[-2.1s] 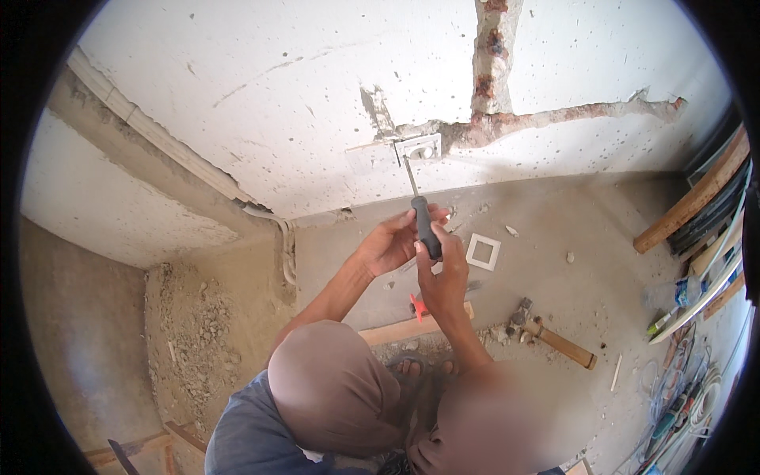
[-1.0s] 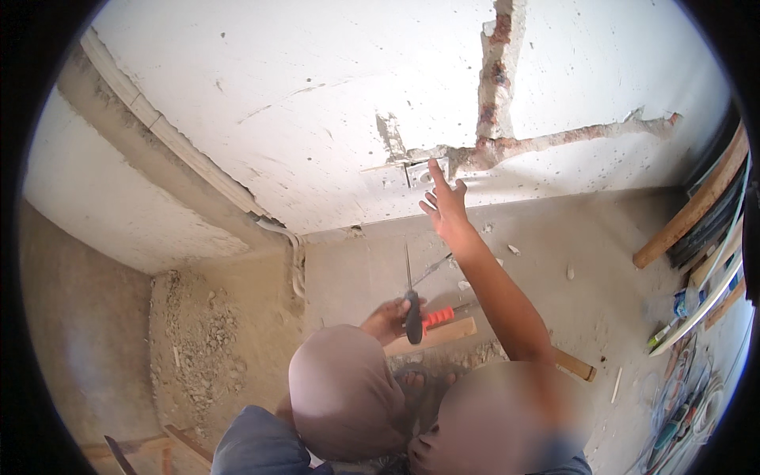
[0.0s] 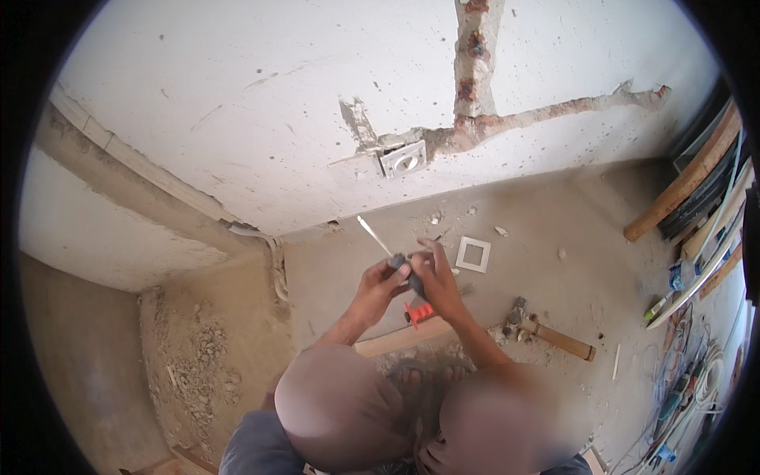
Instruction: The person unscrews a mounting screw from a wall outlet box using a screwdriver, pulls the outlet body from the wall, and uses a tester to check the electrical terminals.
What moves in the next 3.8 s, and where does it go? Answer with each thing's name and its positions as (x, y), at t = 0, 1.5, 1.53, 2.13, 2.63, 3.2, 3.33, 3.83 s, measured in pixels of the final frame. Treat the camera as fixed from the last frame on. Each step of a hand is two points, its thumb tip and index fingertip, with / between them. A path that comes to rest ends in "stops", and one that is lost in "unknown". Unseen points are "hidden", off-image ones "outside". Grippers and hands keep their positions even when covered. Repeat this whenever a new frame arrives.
black-handled screwdriver: (399, 262) (444, 212) (443, 213) (453, 209) (452, 205) (448, 206) (451, 208) (453, 227)
left hand: (403, 267)/(411, 264) (439, 201)/(451, 208) (438, 202)/(450, 208) (445, 199)/(454, 191) (413, 177)/(423, 186) (396, 145)/(401, 159) (396, 150)/(405, 164) (395, 161)/(408, 171)
right hand: (414, 251)/(418, 237) (443, 238)/(457, 209) (442, 238)/(458, 209) (458, 240)/(466, 216) (456, 233)/(467, 210) (455, 233)/(470, 210) (462, 236)/(474, 215) (463, 254)/(467, 239)

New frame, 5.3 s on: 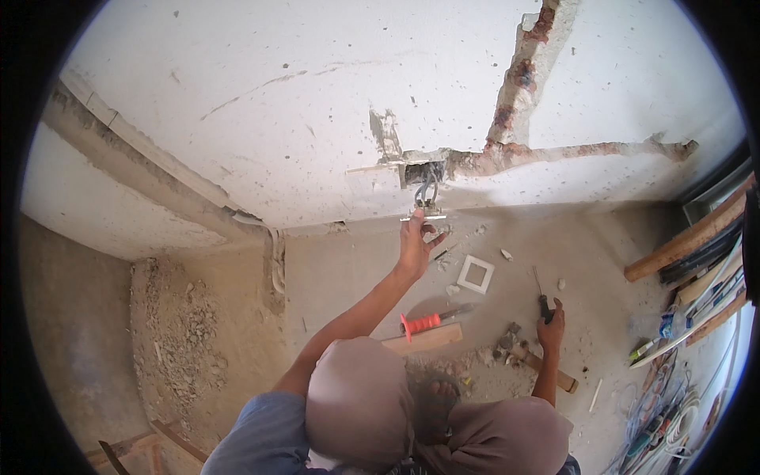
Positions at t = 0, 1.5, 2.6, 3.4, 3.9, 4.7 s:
left hand: (416, 210)/(427, 213) (377, 389)/(378, 393) (417, 466)/(443, 425) (404, 441)/(423, 406) (414, 435)/(429, 407) (410, 438)/(425, 416)
right hand: (546, 320)/(557, 298) (408, 403)/(406, 395) (418, 396)/(419, 391) stops

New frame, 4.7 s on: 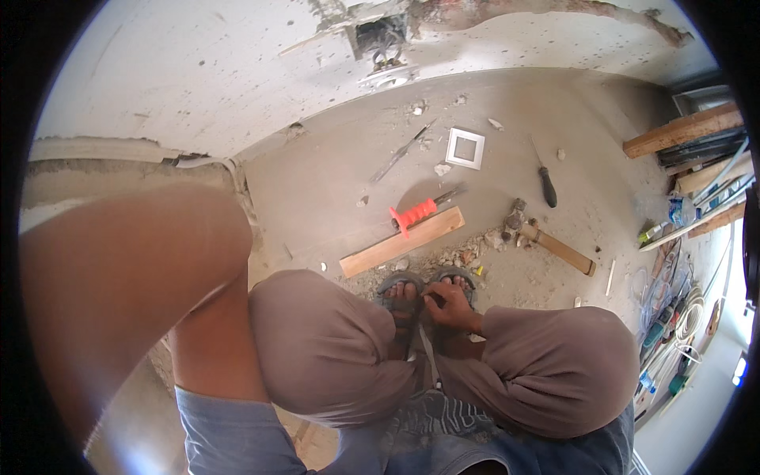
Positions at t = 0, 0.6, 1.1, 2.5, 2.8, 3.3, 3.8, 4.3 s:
left hand: (443, 379)/(454, 338) (441, 365)/(449, 334) (434, 350)/(443, 326) (443, 364)/(426, 369) (403, 342)/(383, 355) (464, 344)/(441, 344) (210, 62)/(269, 69) (368, 103)/(362, 94)
right hand: (428, 299)/(427, 295) (428, 299)/(428, 295) (424, 302)/(423, 295) (425, 299)/(423, 296) (429, 304)/(429, 298) (426, 299)/(425, 294) (437, 289)/(434, 282) (509, 155)/(505, 150)

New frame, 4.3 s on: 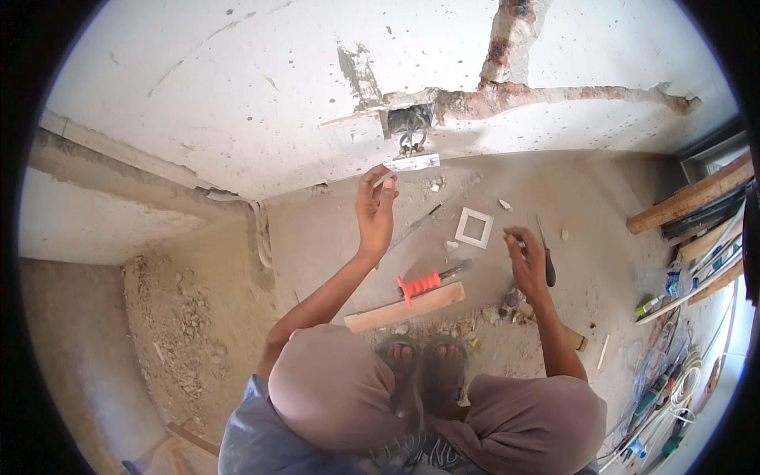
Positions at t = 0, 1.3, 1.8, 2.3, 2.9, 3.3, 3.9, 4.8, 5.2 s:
white electrical outlet body: (412, 163) (417, 169) (417, 164) (418, 170) (414, 152) (416, 125) (413, 135) (397, 120) (392, 131)
left hand: (389, 181)/(385, 170) (399, 190)/(393, 189) (396, 172)/(390, 178) (398, 168)/(388, 186) (391, 154)/(386, 175) (386, 125)/(373, 139) (379, 156)/(393, 131) (383, 127)/(381, 113) (374, 147)/(370, 125)
right hand: (511, 239)/(508, 233) (444, 187)/(446, 185) (439, 171)/(446, 179) (434, 164)/(448, 188) (435, 149)/(441, 178) (440, 119)/(445, 139) (439, 156)/(425, 129) (442, 119)/(438, 114) (427, 141)/(426, 130)

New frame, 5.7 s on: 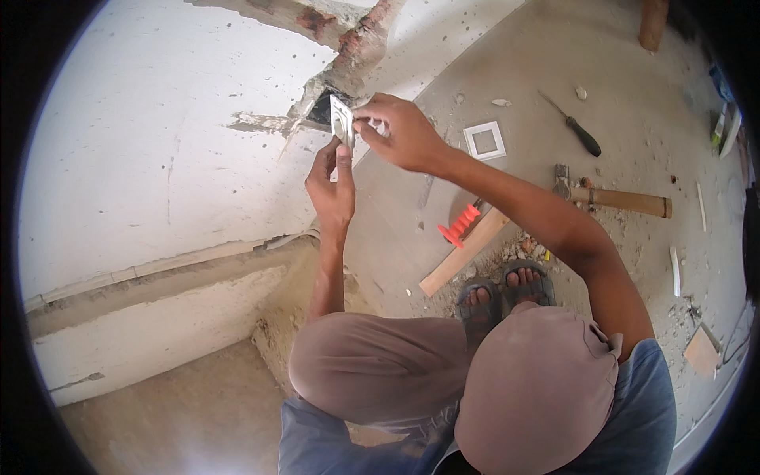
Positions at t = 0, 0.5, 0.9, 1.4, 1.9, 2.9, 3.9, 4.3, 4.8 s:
white electrical outlet body: (343, 125) (340, 133) (350, 139) (362, 137) (363, 138) (352, 142) stops
left hand: (343, 147)/(339, 139) (314, 136)/(341, 141) (318, 152)/(350, 141) (339, 156)/(366, 136) (343, 156)/(367, 141) (399, 179)/(399, 173) (403, 189)/(402, 185) (403, 194)/(405, 190) (427, 196)/(420, 191)
right hand: (359, 128)/(358, 117) (338, 189)/(332, 144) (353, 208)/(336, 156) (376, 208)/(357, 164) (430, 243)/(412, 220) (476, 290)/(463, 277) (477, 278)/(467, 268) (473, 279)/(466, 268) (469, 280)/(469, 273)

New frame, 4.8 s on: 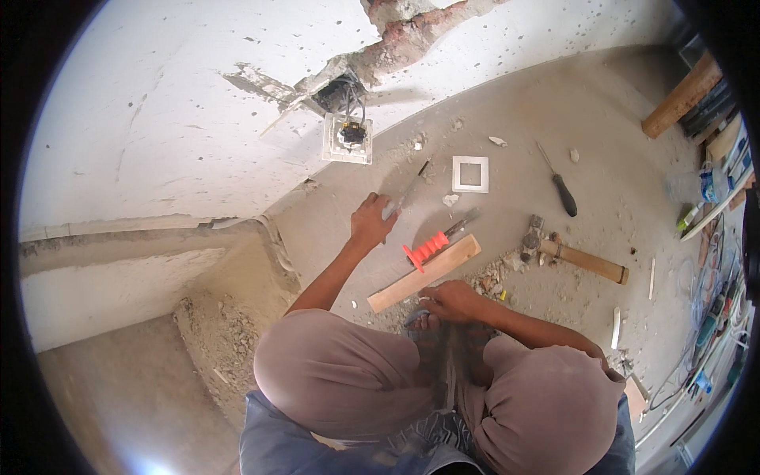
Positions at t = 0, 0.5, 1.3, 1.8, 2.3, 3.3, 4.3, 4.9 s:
black-handled screwdriver: (558, 183) (558, 183) (473, 277) (478, 282) (554, 184) (547, 182) stops
thin clear voltage tester: (408, 190) (408, 190) (408, 190) (408, 190) (407, 200) (465, 225) (515, 185) (511, 223)
left hand: (398, 210)/(390, 204) (389, 217)/(384, 210) (460, 282)/(453, 279) (452, 289)/(447, 292) (395, 222)/(394, 227) (436, 256)/(436, 250) (440, 255)/(452, 264) (323, 144)/(368, 138)
right hand: (426, 305)/(425, 297) (485, 223)/(487, 216) (484, 267)/(480, 266) (476, 288)/(474, 281) (554, 191)/(557, 184) (491, 200)/(478, 207) (503, 211)/(493, 213) (527, 234)/(527, 223)

